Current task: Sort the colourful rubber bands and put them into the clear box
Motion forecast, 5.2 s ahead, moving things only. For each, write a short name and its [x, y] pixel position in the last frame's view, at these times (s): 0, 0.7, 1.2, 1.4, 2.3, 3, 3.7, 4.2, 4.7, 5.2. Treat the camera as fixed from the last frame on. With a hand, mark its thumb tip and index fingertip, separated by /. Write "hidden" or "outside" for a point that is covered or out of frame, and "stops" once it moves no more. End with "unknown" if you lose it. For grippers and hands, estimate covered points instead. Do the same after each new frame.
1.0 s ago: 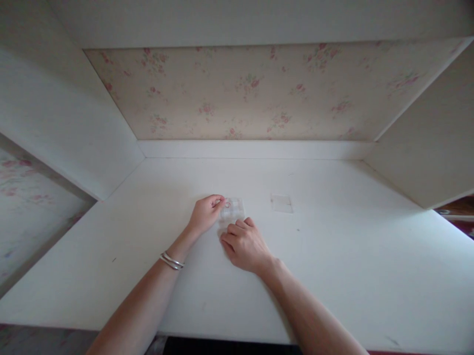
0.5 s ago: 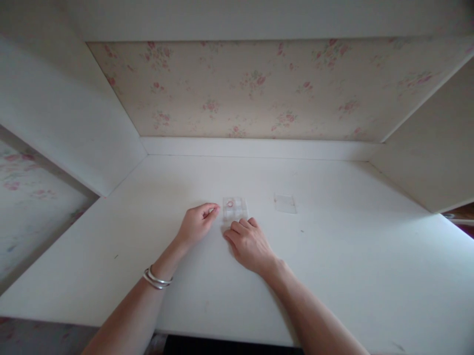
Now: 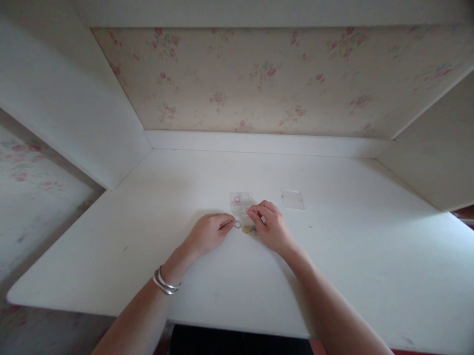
red rubber band: [238, 225] [237, 220] [237, 199] [236, 199] hidden hidden hidden hidden hidden hidden
red rubber band: hidden hidden [237, 224] [236, 224] [240, 198] [239, 198] hidden hidden hidden hidden
red rubber band: hidden hidden hidden hidden hidden hidden [234, 225] [236, 229] [235, 230] [235, 212]
left hand: [234, 222]/[237, 225] [237, 221]/[240, 224] [235, 222]/[237, 228] [234, 222]/[237, 227] [240, 197]/[242, 196] [220, 207]/[225, 204] [225, 217]/[233, 215] [233, 230]/[236, 234] [231, 229]/[233, 233] [234, 216]/[235, 219]
right hand: [251, 213]/[248, 214] [240, 217]/[237, 220] [241, 196]/[238, 198] [243, 195]/[241, 199] [238, 232]/[240, 238] [239, 229]/[238, 235] [248, 210]/[245, 213] [244, 194]/[242, 196] [246, 193]/[243, 195] [270, 207]/[266, 207]

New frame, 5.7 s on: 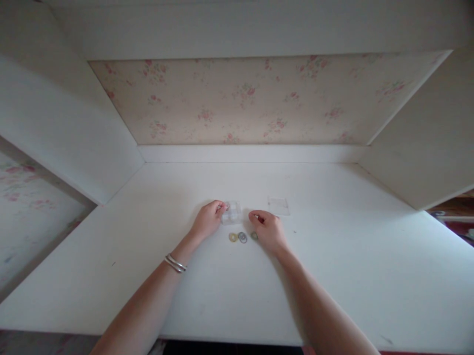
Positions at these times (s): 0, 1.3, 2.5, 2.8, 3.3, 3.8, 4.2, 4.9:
green rubber band: hidden [253, 235] [244, 209] [240, 213] [240, 213] [240, 213] hidden hidden
green rubber band: hidden hidden hidden hidden [255, 235] [257, 235] [248, 213] [240, 212]
left hand: [225, 205]/[227, 208] [227, 217]/[227, 210] [222, 224]/[225, 227] [223, 225]/[225, 229] [251, 242]/[251, 243] [256, 238]/[255, 243] [247, 216]/[247, 217] [215, 214]/[215, 218]
right hand: [253, 216]/[248, 217] [257, 233]/[255, 237] [247, 207]/[244, 210] [252, 204]/[249, 206] [261, 206]/[257, 208] [261, 207]/[257, 208] [261, 207]/[256, 208] [258, 221]/[256, 223]

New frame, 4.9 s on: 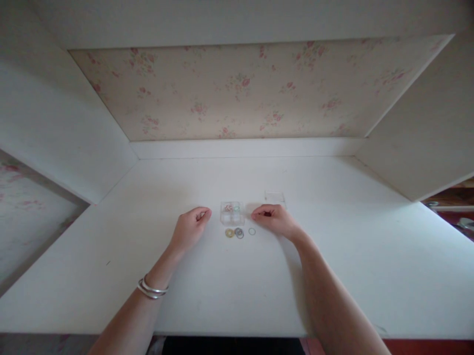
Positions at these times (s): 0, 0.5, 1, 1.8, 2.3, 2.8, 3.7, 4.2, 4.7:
green rubber band: [252, 232] [252, 232] [245, 211] [239, 206] stops
left hand: [210, 211]/[211, 214] [215, 224]/[217, 228] [222, 230]/[224, 235] [227, 234]/[229, 238] [227, 239]/[232, 236] [226, 236]/[233, 236] [226, 220]/[230, 218] [214, 217]/[219, 214] [216, 219]/[221, 217]
right hand: [254, 216]/[252, 219] [254, 233]/[251, 238] [246, 211]/[243, 214] [242, 204]/[239, 206] [245, 207]/[243, 209] [244, 207]/[242, 209] [242, 220]/[237, 223] [233, 238]/[232, 240] [230, 235]/[229, 238]

